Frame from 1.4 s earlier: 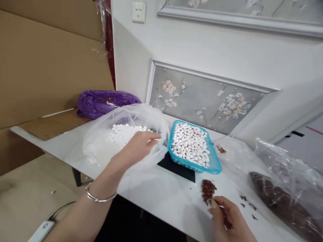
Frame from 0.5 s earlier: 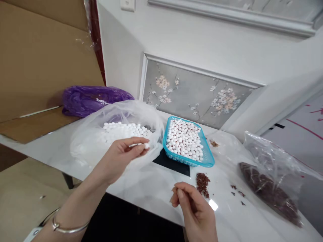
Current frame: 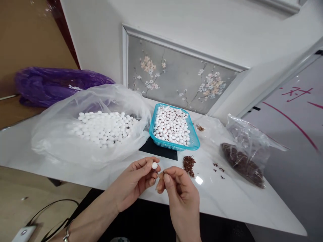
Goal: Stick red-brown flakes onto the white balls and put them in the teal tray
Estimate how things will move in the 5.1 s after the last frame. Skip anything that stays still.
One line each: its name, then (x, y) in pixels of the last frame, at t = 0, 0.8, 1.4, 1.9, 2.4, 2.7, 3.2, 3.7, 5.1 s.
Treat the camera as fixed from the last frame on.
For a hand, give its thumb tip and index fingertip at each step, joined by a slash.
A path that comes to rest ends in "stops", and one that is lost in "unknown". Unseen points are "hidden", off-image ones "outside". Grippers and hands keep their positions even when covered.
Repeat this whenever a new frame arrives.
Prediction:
small white ball: (155, 165) (156, 170) (156, 171) (157, 171) (156, 167) (157, 170) (159, 170) (159, 174) hidden
red-brown flake: (164, 173) (159, 172) hidden hidden (156, 169) (157, 170) (159, 172) hidden hidden
left hand: (154, 162)/(158, 162) (155, 164)/(158, 175) (156, 166)/(157, 176) (158, 166)/(158, 175) (155, 164)/(159, 166) (158, 170)/(162, 167) (160, 171)/(162, 166) (160, 172)/(164, 171) (124, 133)/(132, 135)
right hand: (167, 175)/(163, 176) (164, 175)/(160, 179) (163, 173)/(160, 179) (162, 173)/(160, 180) (172, 171)/(171, 169) (170, 172)/(167, 174) (169, 174)/(165, 175) (197, 174)/(195, 171) (193, 176)/(190, 174)

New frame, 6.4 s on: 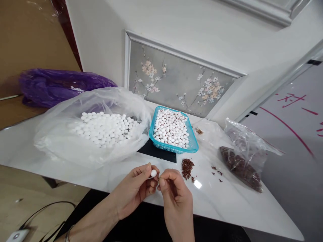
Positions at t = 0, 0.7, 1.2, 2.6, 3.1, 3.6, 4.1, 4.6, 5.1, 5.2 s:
small white ball: (154, 173) (155, 172) (155, 173) (158, 171) (157, 170) (159, 169) (164, 163) hidden hidden hidden
red-brown flake: (158, 178) (159, 176) (158, 176) hidden (156, 172) (159, 170) (163, 164) hidden hidden hidden
left hand: (153, 165)/(156, 176) (154, 169)/(158, 168) (155, 168)/(157, 173) (158, 170)/(157, 175) (158, 172)/(160, 168) (160, 169)/(163, 167) (165, 163)/(168, 161) (152, 131)/(156, 122) (118, 137)/(126, 139) (120, 136)/(127, 137)
right hand: (163, 179)/(160, 184) (164, 177)/(161, 181) (162, 177)/(159, 182) (162, 173)/(161, 178) (174, 177)/(173, 172) (211, 177)/(210, 176) (196, 177)/(191, 178) (195, 177)/(192, 175) (169, 181)/(167, 180) (165, 183)/(163, 184)

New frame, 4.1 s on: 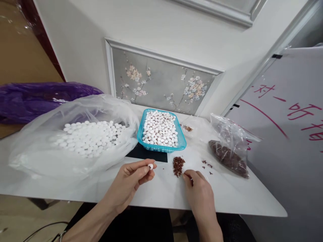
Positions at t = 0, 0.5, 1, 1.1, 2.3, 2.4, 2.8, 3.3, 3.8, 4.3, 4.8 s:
red-brown flake: hidden hidden hidden hidden (145, 177) (145, 177) (145, 175) (143, 174) (141, 172) (139, 171) hidden
left hand: (151, 166)/(155, 163) (136, 135)/(141, 126) (104, 146)/(114, 147) (105, 144)/(113, 145) (141, 170)/(143, 168) (141, 170)/(143, 172) (142, 172)/(143, 173) (143, 173)/(142, 174) (142, 171)/(141, 172) (139, 168)/(142, 166) (141, 172)/(143, 165)
right hand: (187, 175)/(183, 176) (185, 175)/(184, 173) (158, 183)/(156, 182) (153, 186)/(152, 187) (149, 177)/(146, 179) (149, 177)/(146, 181) (149, 177)/(146, 182) (151, 177)/(145, 183) (148, 173)/(143, 180) (158, 173)/(158, 168) (156, 176)/(155, 172)

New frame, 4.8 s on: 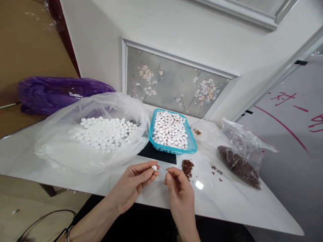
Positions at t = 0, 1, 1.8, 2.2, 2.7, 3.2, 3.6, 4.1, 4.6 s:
left hand: (154, 170)/(155, 163) (155, 169)/(157, 166) (157, 133)/(162, 123) (115, 148)/(121, 153) (115, 148)/(120, 152) (120, 137)/(123, 137) (157, 171)/(158, 176) (157, 172)/(159, 169) (158, 173)/(157, 174)
right hand: (168, 175)/(166, 172) (172, 178)/(169, 175) (192, 177)/(188, 172) (193, 179)/(189, 175) (187, 177)/(187, 177) (176, 181)/(173, 181) (166, 181)/(163, 186) (164, 177)/(161, 182) (163, 179)/(161, 184)

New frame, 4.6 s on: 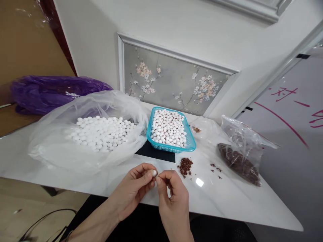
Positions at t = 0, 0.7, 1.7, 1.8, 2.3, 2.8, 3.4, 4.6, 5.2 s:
small white ball: (154, 173) (156, 173) (155, 173) (155, 174) (155, 175) (166, 131) hidden hidden hidden
left hand: (155, 172)/(155, 173) (156, 173)/(155, 174) (156, 174)/(158, 170) (156, 173)/(159, 170) (156, 174)/(160, 172) (171, 137)/(168, 126) (109, 141)/(117, 141) (153, 172)/(156, 170) (152, 171)/(154, 169)
right hand: (160, 178)/(158, 184) (160, 176)/(158, 183) (169, 177)/(165, 179) (171, 178)/(168, 180) (185, 177)/(182, 176) (189, 176)/(188, 172) (192, 178)/(190, 174) (191, 178)/(189, 174) (163, 178)/(160, 177)

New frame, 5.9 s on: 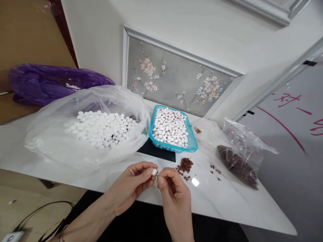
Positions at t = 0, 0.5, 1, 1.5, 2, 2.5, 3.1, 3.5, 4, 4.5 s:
small white ball: (154, 172) (156, 173) (156, 173) (154, 171) (152, 174) (153, 174) (152, 173) (152, 174) (155, 180) (173, 159)
red-brown flake: (157, 175) (156, 174) (154, 174) (153, 173) hidden hidden hidden hidden (152, 180) (172, 161)
left hand: (154, 170)/(156, 169) (156, 172)/(156, 169) (156, 174)/(156, 171) (155, 173)/(157, 170) (156, 178)/(155, 173) (156, 178)/(155, 174) (156, 175)/(156, 174) (154, 176)/(156, 172) (151, 176)/(157, 174) (175, 162)/(177, 153)
right hand: (161, 177)/(158, 181) (161, 178)/(159, 184) (160, 175)/(160, 180) (169, 171)/(168, 169) (168, 175)/(165, 172) (168, 174)/(165, 172) (167, 176)/(164, 174) (188, 179)/(187, 175) (189, 178)/(184, 177) (188, 177)/(184, 176)

